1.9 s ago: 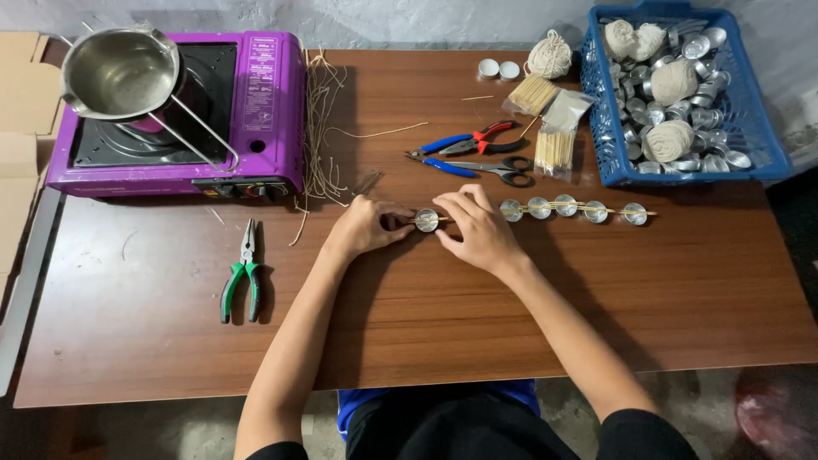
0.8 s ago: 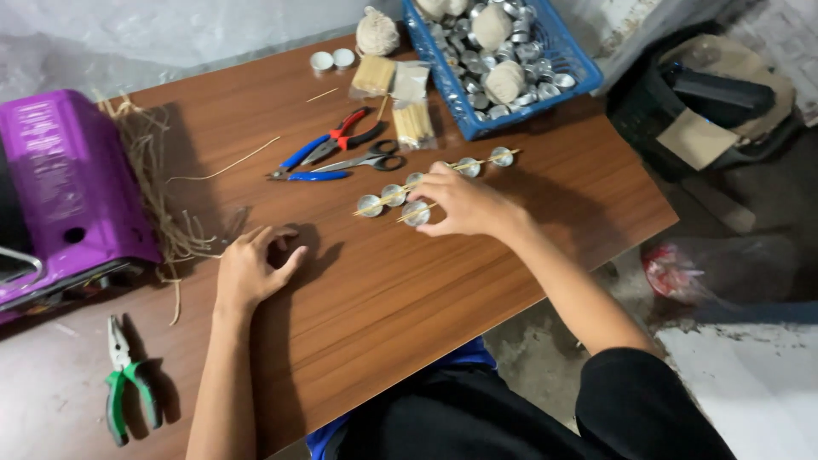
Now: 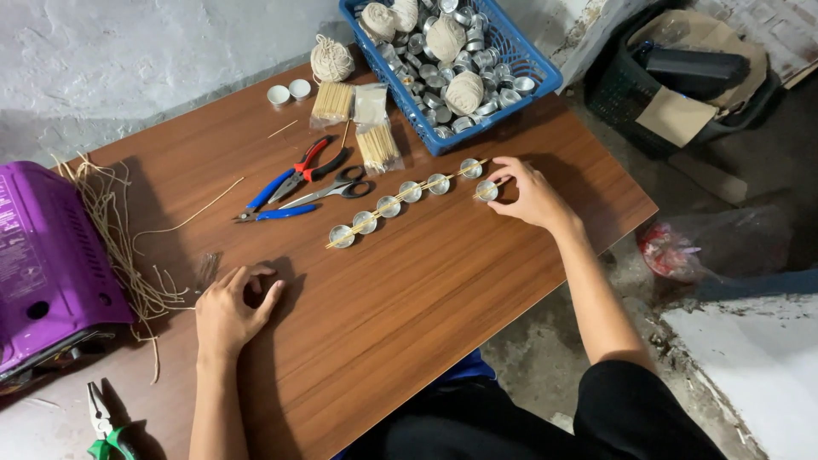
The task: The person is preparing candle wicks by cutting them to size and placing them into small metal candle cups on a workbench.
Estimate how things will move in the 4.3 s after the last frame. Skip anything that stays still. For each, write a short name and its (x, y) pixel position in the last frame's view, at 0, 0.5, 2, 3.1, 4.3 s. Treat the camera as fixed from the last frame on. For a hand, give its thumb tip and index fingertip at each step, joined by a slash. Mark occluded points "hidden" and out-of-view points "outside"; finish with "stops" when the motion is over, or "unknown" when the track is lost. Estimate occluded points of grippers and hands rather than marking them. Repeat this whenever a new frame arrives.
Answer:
empty metal candle cup: hidden hidden hidden (422, 35) (427, 260)
left hand: (286, 285)/(261, 288) (284, 285)/(262, 287) (285, 214)/(291, 226) (285, 213)/(291, 225) (288, 226)/(291, 231)
right hand: (491, 208)/(494, 161) (490, 209)/(498, 157) (451, 42)/(442, 49) (413, 51)/(415, 25) (433, 278)/(421, 250)

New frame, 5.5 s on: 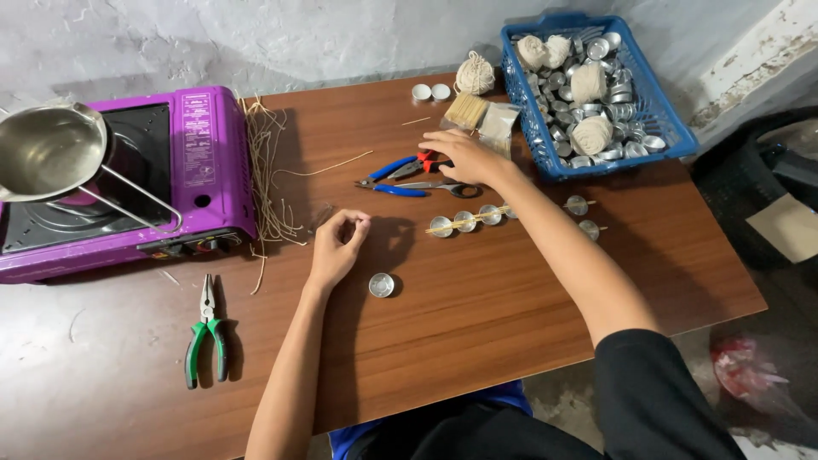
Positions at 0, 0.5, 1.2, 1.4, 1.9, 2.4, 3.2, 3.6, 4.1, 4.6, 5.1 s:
blue-handled cutters: (389, 180) (389, 180) (393, 173) (386, 175) (354, 175) (343, 181) stops
black-handled scissors: (446, 187) (446, 187) (446, 187) (446, 187) (446, 187) (446, 187) (411, 185) (400, 183) stops
left hand: (366, 223)/(368, 219) (391, 208)/(378, 175) (401, 192)/(387, 161) (381, 196)/(378, 159) (376, 207)/(372, 173) (354, 224)/(369, 193) (346, 223)/(352, 218) (348, 227)/(355, 221) (347, 232)/(360, 227) stops
right hand: (443, 170)/(423, 148) (450, 176)/(438, 152) (450, 182)/(443, 158) (451, 181)/(443, 156) (451, 180)/(442, 155) (431, 181)/(430, 150) (417, 188)/(419, 190) (435, 169)/(436, 146) (433, 192)/(433, 166) (448, 150)/(446, 142) (444, 149)/(449, 145)

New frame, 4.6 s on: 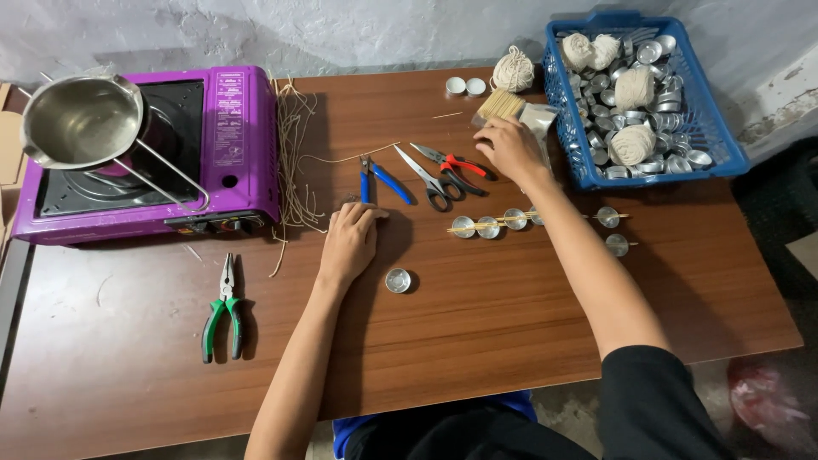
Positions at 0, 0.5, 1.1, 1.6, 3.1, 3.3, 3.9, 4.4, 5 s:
short candle wick: hidden hidden hidden hidden hidden (431, 189) (364, 205) (356, 203) (347, 200)
left hand: (372, 223)/(384, 217) (374, 225)/(386, 217) (374, 225)/(384, 217) (374, 225)/(384, 217) (415, 206)/(408, 183) (418, 201)/(417, 195) (359, 192)/(363, 197) (325, 192)/(328, 187) (354, 200)/(345, 197)
right hand: (480, 149)/(478, 141) (475, 147)/(481, 143) (476, 136)/(482, 140) (480, 144)/(487, 140) (449, 175)/(452, 172) (439, 189)/(443, 188) (405, 223)/(407, 222) (356, 222)/(395, 190) (349, 199)/(337, 195)

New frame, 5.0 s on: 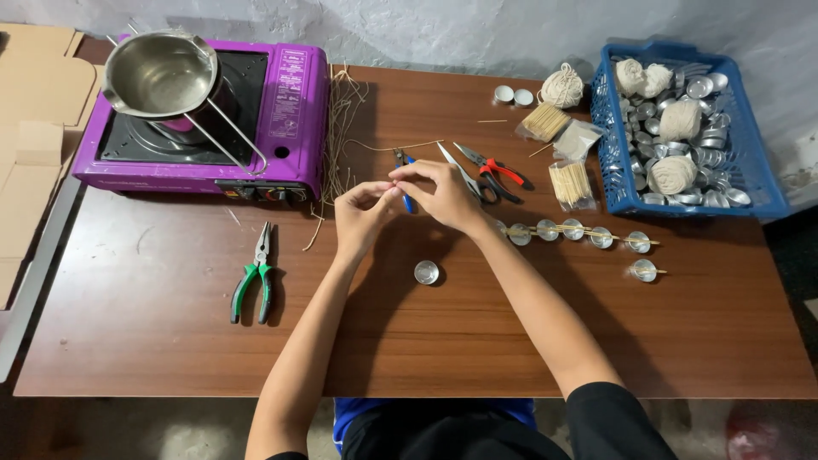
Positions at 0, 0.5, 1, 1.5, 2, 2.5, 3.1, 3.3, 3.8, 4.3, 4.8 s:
blue-handled cutters: (405, 166) (405, 166) (406, 172) (450, 200) (438, 210) (435, 213) (430, 211) (430, 212) (433, 214) (441, 214) (446, 222)
short candle wick: (395, 185) (411, 190) (395, 184) (393, 177) (406, 188) (408, 189) (410, 190) (410, 190) (413, 192) (408, 191) (414, 202)
left hand: (400, 187)/(391, 183) (410, 196)/(409, 190) (395, 187)/(394, 182) (388, 184)/(386, 182) (406, 194)/(403, 190) (405, 194)/(403, 190) (406, 194)/(404, 191) (408, 194)/(405, 191) (413, 197)/(411, 191) (406, 192)/(405, 191) (410, 199)/(412, 194)
right hand: (400, 184)/(390, 178) (416, 180)/(415, 181) (395, 205)/(425, 175) (452, 201)/(439, 195) (431, 225)/(434, 205) (425, 227)/(430, 210) (430, 219)/(429, 220) (427, 221)/(428, 229) (433, 222)/(435, 224) (437, 217)/(439, 219) (441, 230)/(444, 221)

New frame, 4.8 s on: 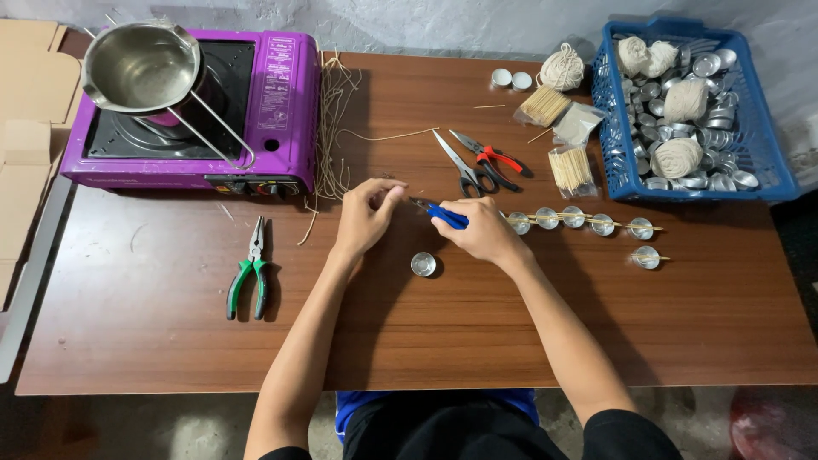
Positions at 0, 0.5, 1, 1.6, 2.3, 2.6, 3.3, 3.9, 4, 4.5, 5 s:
blue-handled cutters: (441, 213) (437, 215) (417, 163) stops
open bag of toothpicks: (571, 170) (571, 170) (571, 170) (571, 170) (571, 170) (571, 170) (571, 170) (564, 166) (562, 166) (560, 158) (564, 154)
short candle wick: (408, 193) (407, 193) (380, 175) (387, 178) (442, 215) (443, 222) (442, 238) hidden hidden hidden hidden
left hand: (403, 190)/(405, 185) (403, 190)/(403, 188) (374, 179)/(373, 180) (385, 184)/(382, 186) (436, 223)/(420, 225) (434, 228)/(420, 226) (433, 241)/(422, 239) (401, 246)/(395, 240) stops
right hand: (436, 221)/(439, 211) (431, 226)/(437, 213) (414, 175)/(431, 160) (435, 167)/(441, 151) (453, 217)/(450, 211) (454, 224)/(455, 221) (454, 237)/(461, 238) (557, 180)/(577, 157) (557, 175)/(572, 155) (553, 155)/(555, 140) (584, 172)/(585, 180)

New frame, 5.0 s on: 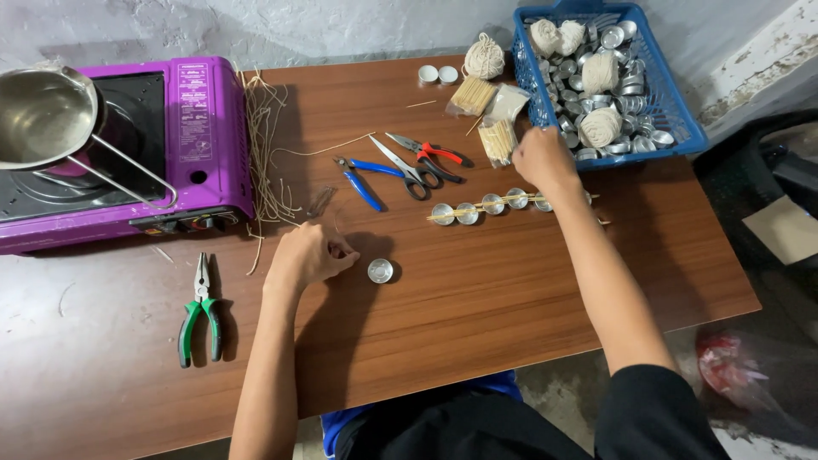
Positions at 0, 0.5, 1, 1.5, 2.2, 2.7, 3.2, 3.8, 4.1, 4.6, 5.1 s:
wooden toothpicks: hidden hidden hidden hidden (516, 163) (528, 169) (425, 226) (393, 226) (399, 232) (409, 223) (405, 228)
left hand: (353, 261)/(348, 255) (355, 261)/(349, 256) (354, 262)/(350, 255) (354, 263)/(350, 255) (357, 257)/(355, 250) (367, 252)/(356, 240) (412, 230)/(407, 209) (399, 222)/(392, 215) (397, 228)/(389, 216) (372, 247)/(363, 239) (370, 230)/(361, 229)
right hand: (519, 154)/(521, 162) (508, 164)/(509, 161) (501, 162)/(508, 162) (506, 164)/(510, 161) (522, 172)/(521, 171) (545, 183)/(543, 187) (437, 234)/(434, 229) (398, 237)/(398, 229) (401, 238)/(396, 230) (416, 231)/(413, 224) (413, 236)/(409, 226)

